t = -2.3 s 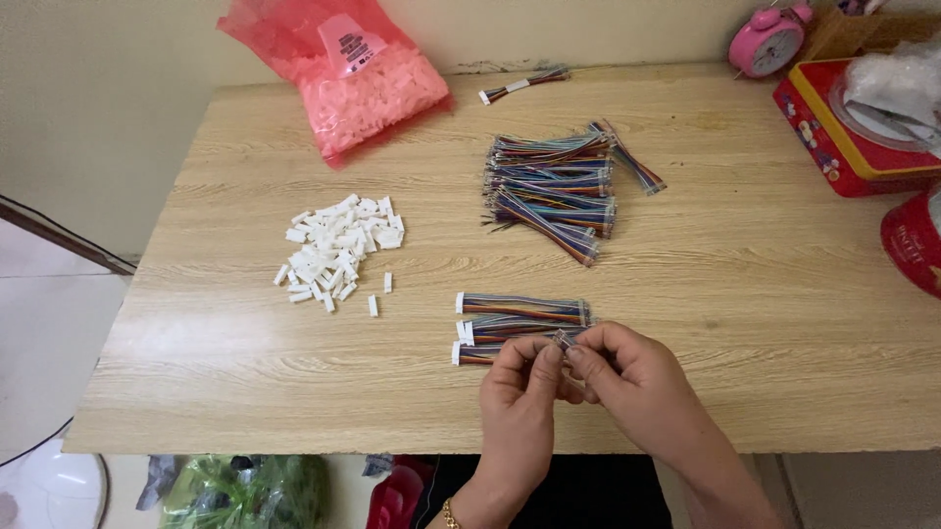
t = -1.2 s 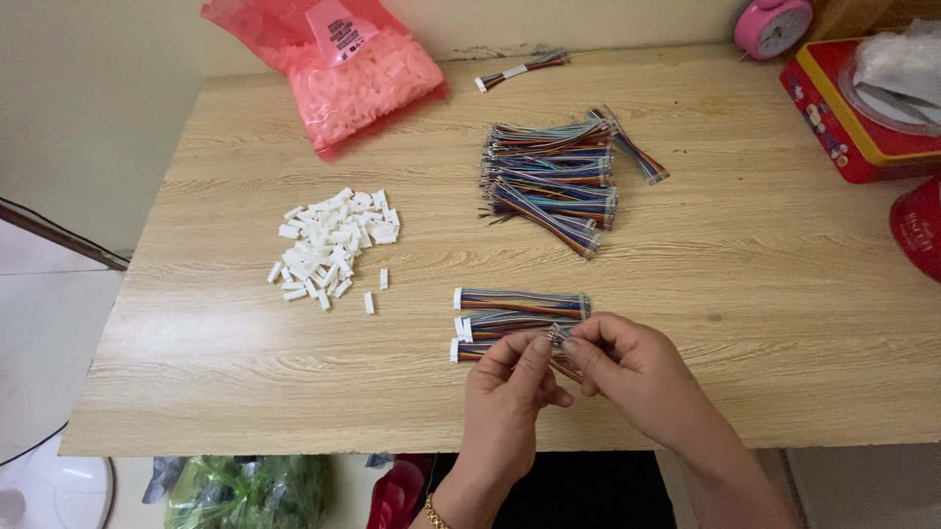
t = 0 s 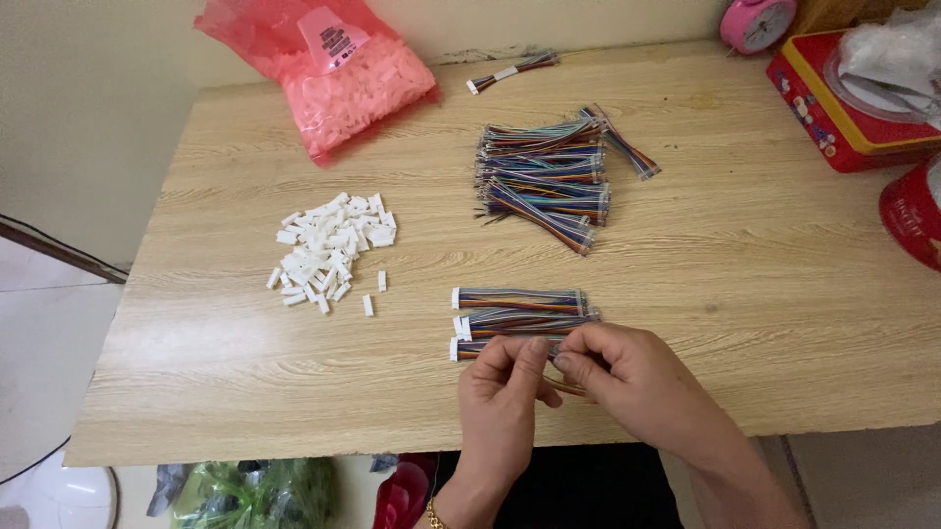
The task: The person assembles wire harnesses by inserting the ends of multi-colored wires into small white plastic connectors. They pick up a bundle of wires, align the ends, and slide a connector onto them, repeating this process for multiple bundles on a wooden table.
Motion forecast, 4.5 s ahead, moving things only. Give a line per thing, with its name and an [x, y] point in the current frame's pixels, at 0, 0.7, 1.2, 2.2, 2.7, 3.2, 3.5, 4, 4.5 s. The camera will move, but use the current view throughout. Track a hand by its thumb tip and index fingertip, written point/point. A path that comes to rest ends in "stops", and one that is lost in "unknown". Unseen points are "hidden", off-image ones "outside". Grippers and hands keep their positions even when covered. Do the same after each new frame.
multi-colored wire bundle: [570, 375] [580, 394] [585, 396] [611, 410] [575, 389] [579, 383] [582, 376] stops
small white plastic connector: hidden hidden hidden [530, 388] [528, 370] [528, 370] stops
left hand: [536, 343]/[549, 356] [517, 358]/[525, 321] [531, 365]/[543, 331] [525, 376]/[534, 376] [515, 354]/[529, 365] [513, 354]/[522, 371] [516, 357]/[528, 363] [520, 352]/[541, 370] [515, 351]/[540, 365]
right hand: [564, 358]/[571, 372] [561, 350]/[559, 356] [563, 351]/[557, 359] [581, 346]/[577, 358] [554, 371]/[563, 383] [550, 373]/[559, 380] [557, 368]/[566, 373] stops

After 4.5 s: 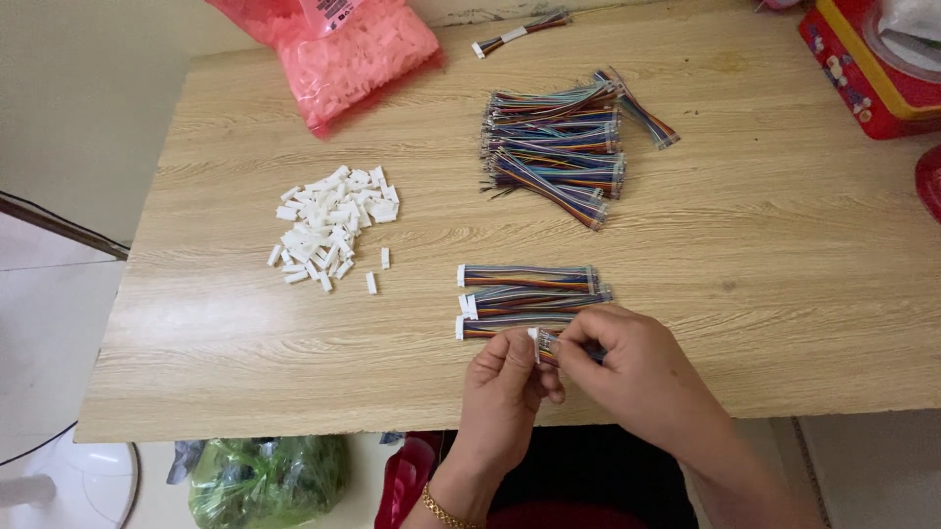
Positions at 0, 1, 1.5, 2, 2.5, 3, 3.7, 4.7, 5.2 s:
multi-colored wire bundle: [591, 356] [608, 366] [614, 366] [614, 362] [613, 362] [615, 368] [615, 368] [597, 362] [580, 348]
left hand: [518, 334]/[544, 347] [530, 338]/[555, 350] [524, 333]/[550, 350] [527, 338]/[554, 353] [531, 342]/[549, 344] [540, 347]/[552, 343] [544, 348]/[557, 347] [537, 344]/[552, 351] [529, 345]/[544, 338]

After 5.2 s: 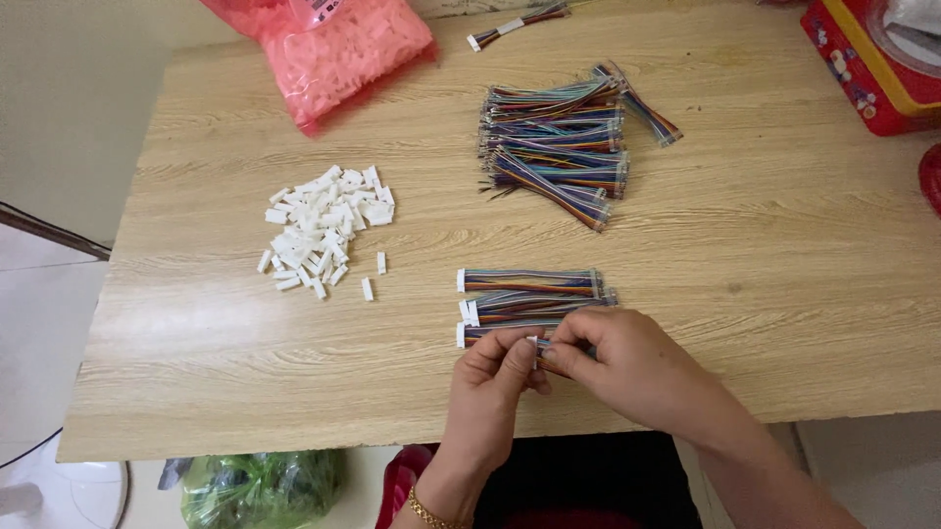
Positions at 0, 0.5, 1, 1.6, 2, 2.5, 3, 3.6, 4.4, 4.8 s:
multi-colored wire bundle: [585, 357] [569, 352] [562, 334] [558, 318] [538, 309] stops
small white plastic connector: [532, 350] [520, 348] [507, 327] [487, 308] [480, 305] stops
multi-colored wire bundle: [551, 190] [551, 190] [551, 190] [555, 191] [565, 225] [507, 281] [507, 288] [534, 293] [570, 318] [576, 319]
left hand: [527, 345]/[542, 337] [515, 342]/[531, 336] [501, 325]/[514, 318] [486, 321]/[478, 299] [542, 324]/[546, 302] [561, 307]/[578, 319] [554, 301]/[567, 320] [486, 278]/[502, 285] [529, 306]/[539, 322] [537, 313]/[548, 319]
right hand: [547, 357]/[561, 357] [534, 351]/[543, 353] [538, 318]/[541, 321] [595, 229]/[610, 227] [622, 252]/[621, 263] [596, 315]/[593, 318] [602, 323]/[601, 326] [626, 330]/[632, 333] [562, 322]/[555, 303] [558, 333]/[547, 328]

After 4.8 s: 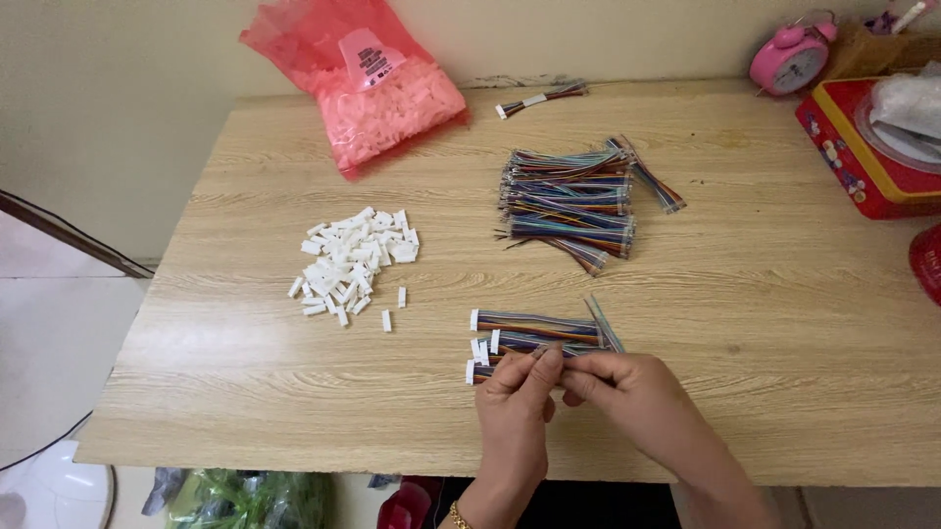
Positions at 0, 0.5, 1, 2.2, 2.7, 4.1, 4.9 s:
multi-colored wire bundle: [591, 361] [599, 373] [605, 382] [579, 377] [595, 378] [624, 391] [662, 391]
small white plastic connector: [387, 320] [387, 320] [387, 320] [387, 320] [383, 319] hidden [540, 368]
left hand: [551, 355]/[560, 363] [535, 355]/[558, 365] [544, 365]/[552, 377] [526, 366]/[537, 371] [394, 320]/[379, 323] [550, 394]/[562, 348] [527, 362]/[542, 345]
right hand: [569, 377]/[557, 372] [575, 382]/[577, 394] [580, 391]/[579, 400] [546, 378]/[542, 386] [554, 374]/[558, 393] [578, 382]/[574, 399] [579, 383]/[593, 394]

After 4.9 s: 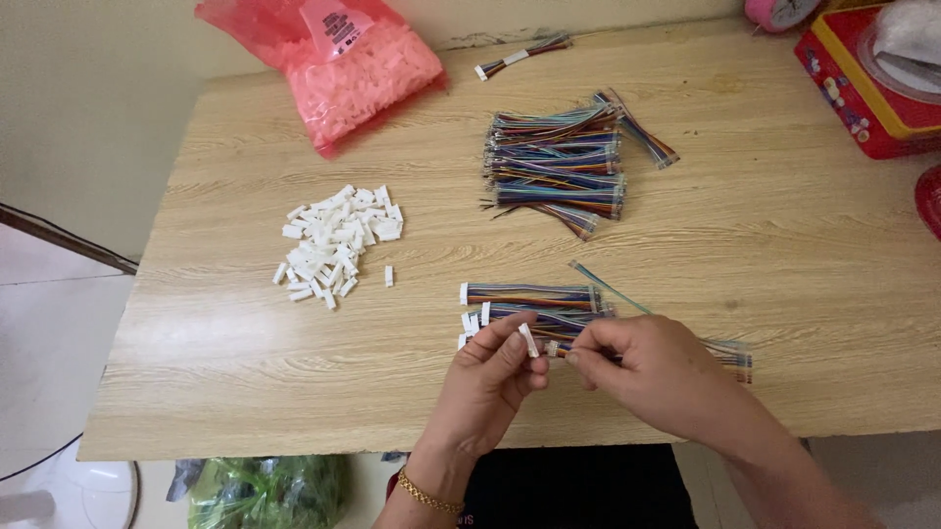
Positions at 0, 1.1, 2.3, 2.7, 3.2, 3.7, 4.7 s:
multi-colored wire bundle: [651, 357] [648, 357] [659, 355] [660, 357] [658, 360] [658, 361] [669, 363]
small white plastic connector: [528, 341] [537, 351] [539, 348] stops
left hand: [517, 335]/[533, 317] [527, 345]/[545, 327] [533, 345]/[549, 324] [535, 348]/[549, 327] stops
right hand: [569, 353]/[585, 363] [566, 367]/[574, 364] [575, 366]/[581, 359] stops

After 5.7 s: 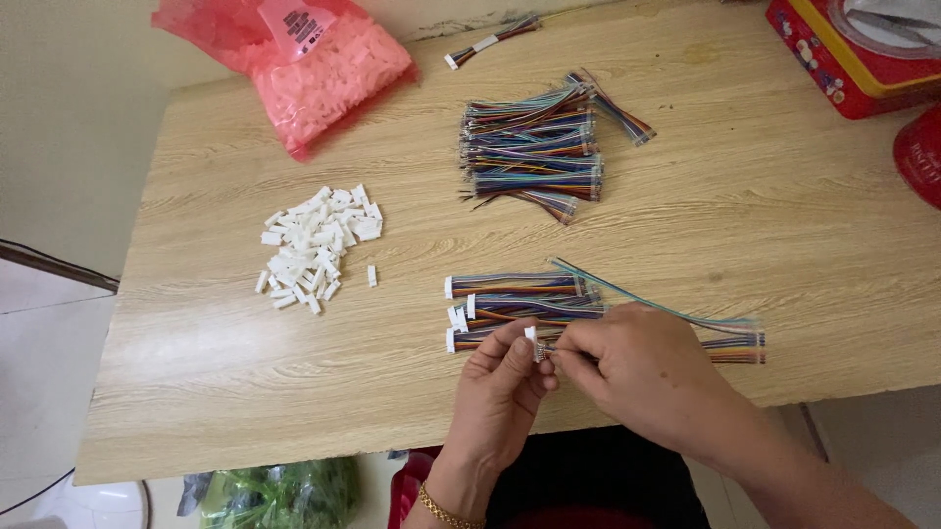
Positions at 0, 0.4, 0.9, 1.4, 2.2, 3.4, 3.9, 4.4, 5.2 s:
multi-colored wire bundle: [653, 342] [649, 345] [647, 345] [652, 341] [650, 336] [627, 331] [620, 337] [619, 345] [556, 333]
small white plastic connector: [531, 342] [531, 342] [535, 345] [537, 342] [538, 336] [531, 336] [524, 335] [520, 333] [471, 322]
left hand: [522, 341]/[533, 326] [525, 345]/[533, 329] [530, 349]/[533, 328] [537, 351]/[538, 333] [538, 348]/[540, 344] [529, 345]/[538, 343] [521, 340]/[532, 344] [515, 338]/[527, 336] [466, 328]/[476, 322]
right hand: [561, 362]/[572, 357] [559, 356]/[567, 349] [555, 355]/[573, 354] [556, 356]/[575, 355] [555, 348]/[567, 344] [549, 348]/[561, 351] [545, 362]/[556, 358] [541, 364]/[549, 354] [600, 330]/[601, 335]

